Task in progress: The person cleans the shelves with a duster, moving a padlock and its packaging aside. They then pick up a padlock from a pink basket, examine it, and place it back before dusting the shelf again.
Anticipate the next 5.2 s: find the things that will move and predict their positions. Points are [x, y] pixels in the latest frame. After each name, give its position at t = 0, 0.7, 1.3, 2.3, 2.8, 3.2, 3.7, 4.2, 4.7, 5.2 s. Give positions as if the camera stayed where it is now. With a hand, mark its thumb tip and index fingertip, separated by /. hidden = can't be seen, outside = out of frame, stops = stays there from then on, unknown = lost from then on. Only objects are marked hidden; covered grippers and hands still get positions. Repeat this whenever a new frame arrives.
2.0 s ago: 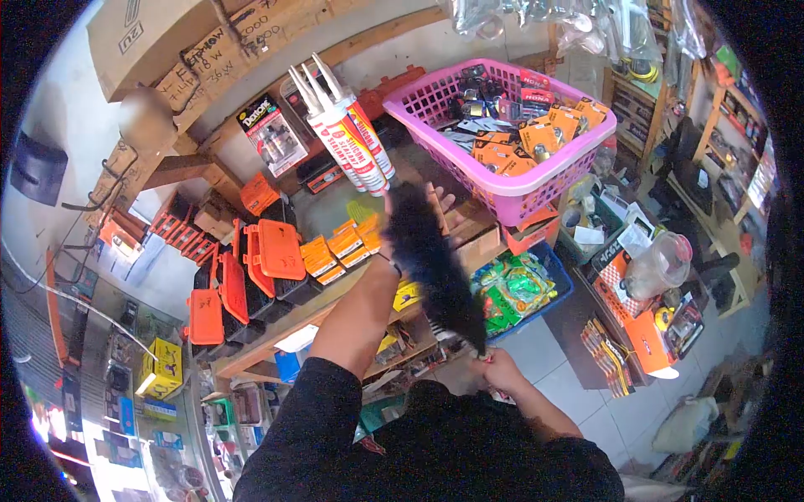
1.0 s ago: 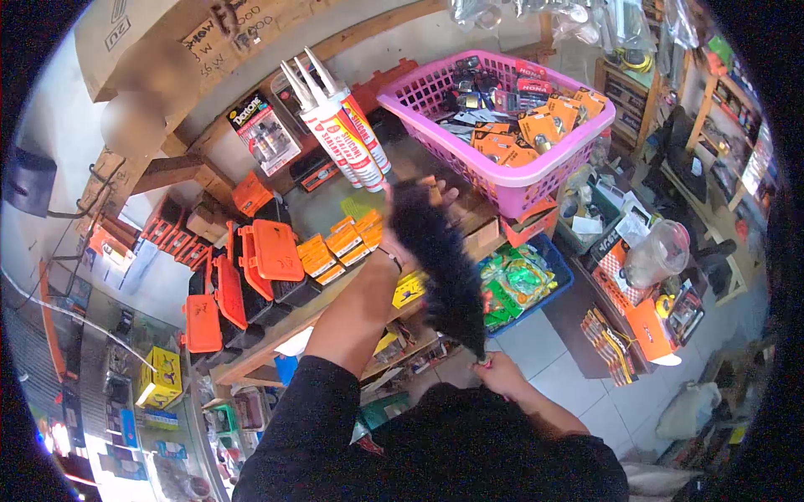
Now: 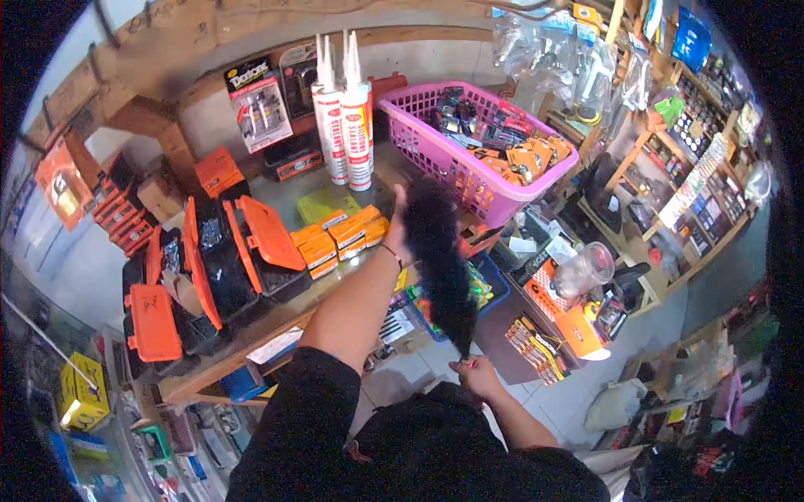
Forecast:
black feather duster with pink handle: [442, 274] [451, 272] [441, 282] [463, 264] [446, 273] [449, 276] [455, 273] [453, 269] [440, 272] [429, 280]
right hand: [450, 368]/[461, 380] [456, 364]/[470, 379] [453, 366]/[463, 376] [465, 352]/[479, 364] stops

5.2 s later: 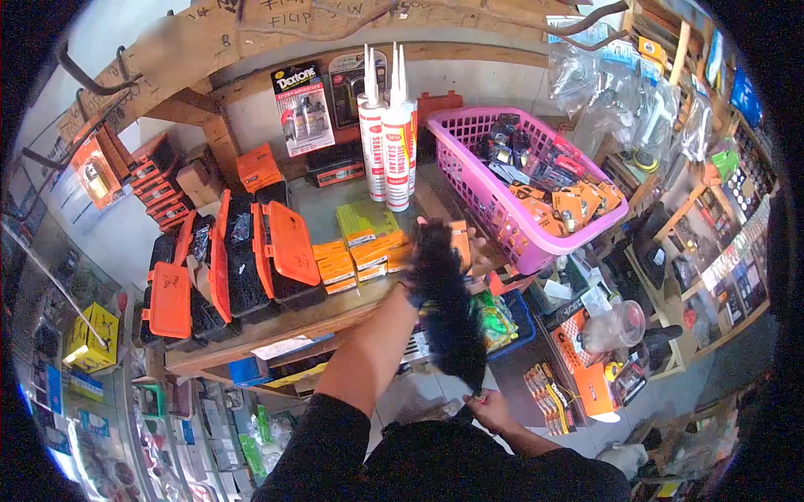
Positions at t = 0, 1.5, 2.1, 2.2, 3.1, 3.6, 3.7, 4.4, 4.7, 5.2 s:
black feather duster with pink handle: [450, 314] [456, 315] [516, 343] [524, 338] [376, 309] [379, 376] [355, 408] [371, 385] [376, 377] [397, 352]
padlock in orange blister pack: [452, 246] [459, 245] [439, 311] [430, 361] [369, 426] [288, 400] [295, 379] [273, 402] [283, 402] [293, 358]
left hand: [421, 214]/[478, 227] [428, 217]/[479, 230] [401, 274]/[457, 279] [397, 321]/[450, 328] [349, 411]/[382, 412] [262, 383]/[290, 360] [292, 383]/[310, 358] [237, 387]/[274, 358] [247, 382]/[278, 356] [254, 341]/[294, 320]
right hand: [467, 397]/[474, 408] [467, 399]/[478, 411] [469, 428]/[474, 436] [464, 426]/[467, 434] [399, 430]/[419, 438] [441, 449]/[446, 445] [438, 455]/[443, 451] [437, 448]/[444, 445] [440, 446]/[446, 442] [425, 440]/[438, 442]

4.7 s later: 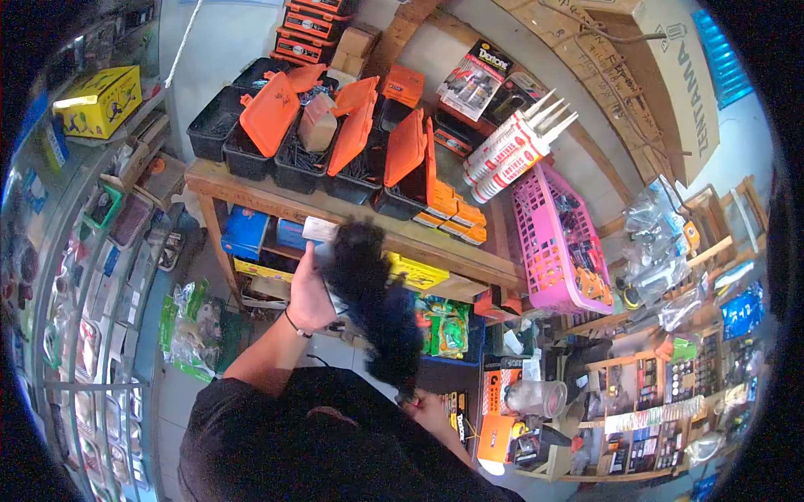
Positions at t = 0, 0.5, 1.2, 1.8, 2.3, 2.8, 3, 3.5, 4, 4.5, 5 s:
black feather duster with pink handle: [381, 314] [412, 304] [403, 292] [403, 293] [395, 299] [413, 297] [431, 298] [426, 300] [400, 293] stops
padlock in orange blister pack: [334, 282] [376, 247] [435, 231] [436, 232] [431, 233] [423, 228] [420, 233] [418, 234] [432, 238] stops
left hand: [310, 241]/[363, 237] [349, 208]/[405, 217] [400, 187]/[459, 216] [401, 192]/[461, 223] [403, 194]/[460, 228] [402, 189]/[460, 217] [391, 191]/[449, 212] [392, 191]/[450, 213] [397, 198]/[454, 228] [390, 197]/[456, 221] [398, 197]/[462, 234]
right hand: [403, 404]/[409, 403] [390, 393]/[398, 401] [392, 375]/[401, 389] [389, 374]/[396, 389] [387, 381]/[399, 393] [385, 379]/[392, 391] [388, 376]/[392, 387] [383, 378]/[388, 389] stops

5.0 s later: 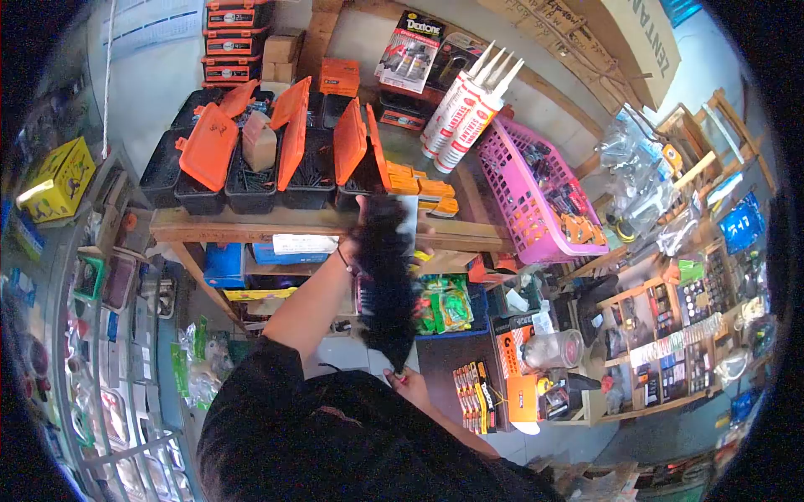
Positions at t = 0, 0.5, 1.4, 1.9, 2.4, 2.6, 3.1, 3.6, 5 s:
black feather duster with pink handle: [386, 289] [394, 286] [452, 274] [491, 215] [489, 198] [482, 200] stops
padlock in orange blister pack: [398, 226] [384, 222] [398, 228] [353, 321] [311, 353] [312, 349] [298, 258] hidden outside
left hand: [353, 193]/[428, 213] [356, 192]/[419, 209] [365, 193]/[424, 214] [330, 287]/[381, 313] [300, 356]/[325, 338] [306, 356]/[321, 336] [321, 286]/[274, 237] unknown
right hand: [387, 370]/[396, 380] [392, 366]/[401, 378] [437, 365]/[444, 380] [501, 282]/[496, 289] [492, 251]/[495, 249] [492, 250]/[499, 244] [513, 265]/[510, 215] [455, 158]/[374, 19] [283, 179]/[270, 142]

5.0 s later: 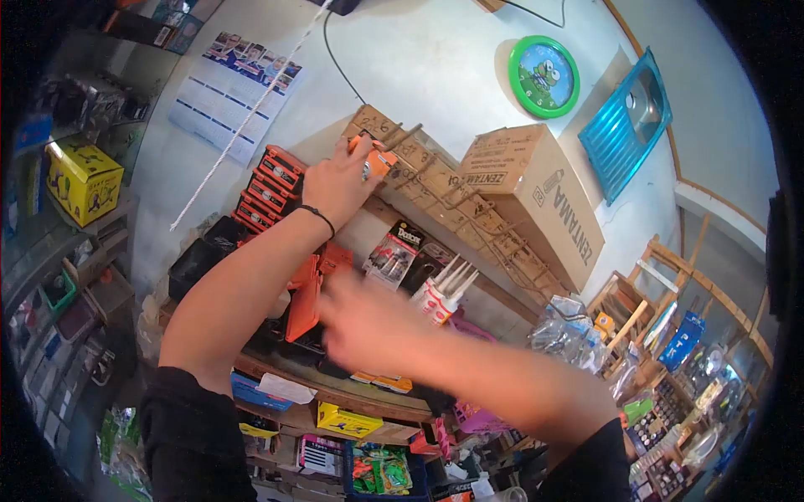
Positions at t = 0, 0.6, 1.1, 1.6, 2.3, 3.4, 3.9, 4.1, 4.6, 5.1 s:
black feather duster with pink handle: [433, 402] [433, 402] [433, 402] [433, 402] [433, 402] [433, 402] [433, 402] [433, 402] [434, 384] [426, 457]
padlock in orange blister pack: [373, 163] [365, 163] [352, 171] stops
padlock in orange blister pack: hidden hidden [487, 393] [487, 393] [491, 394] [493, 371] [352, 482] outside outside outside
left hand: [378, 177]/[365, 142] [366, 178]/[358, 146] [370, 205]/[353, 174] [501, 395]/[504, 391] [503, 381]/[499, 379] [502, 354]/[503, 353] [359, 458]/[370, 462] [299, 485]/[307, 491] [328, 477]/[356, 491] [321, 485]/outside
right hand: [339, 336]/[334, 311] [373, 495]/[367, 479] [446, 482]/[439, 470] [533, 392]/[529, 391] [528, 390]/[528, 386] [533, 390]/[532, 390] [445, 471]/[440, 476] [427, 480]/[406, 488] [437, 414]/[429, 420] outside

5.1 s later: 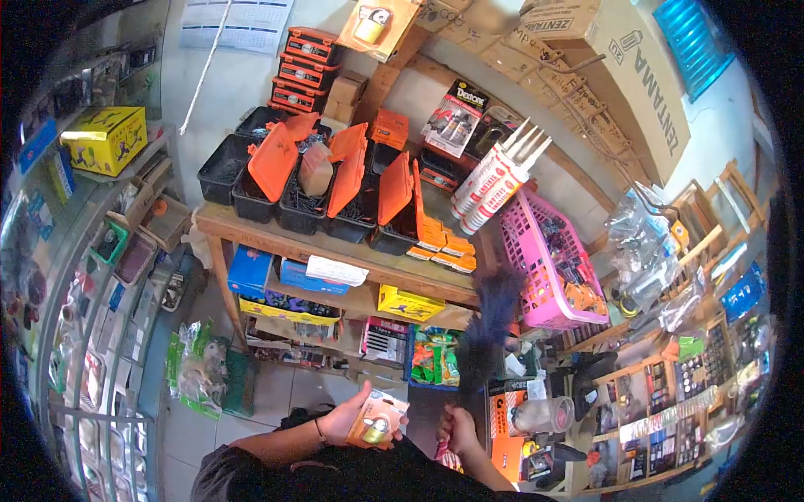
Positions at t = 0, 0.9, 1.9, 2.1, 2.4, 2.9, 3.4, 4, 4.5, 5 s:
black feather duster with pink handle: [484, 351] [372, 353] [356, 357] [352, 359] [330, 362] [301, 346] [244, 368] [222, 364] [238, 372] [325, 356]
padlock in orange blister pack: [377, 420] [321, 310] [374, 302] [363, 303] [321, 337] [230, 404] [165, 465] [150, 457] [137, 400] [340, 274]
left hand: [364, 381]/[404, 411] [279, 282]/[344, 272] [328, 284]/[396, 271] [317, 302]/[378, 271] [275, 365]/[343, 307] [170, 437]/[205, 347] outside/[120, 426] outside/[99, 423] [114, 470]/[129, 371] [296, 263]/[372, 245]
right hand: [448, 408]/[448, 417] [386, 419]/[403, 428] [400, 405]/[409, 401] [403, 405]/[412, 401] [394, 406]/[402, 400] [377, 397]/[381, 387] [336, 407]/[349, 395] [317, 401]/[313, 392] [324, 405]/[330, 391] [386, 408]/[395, 404]

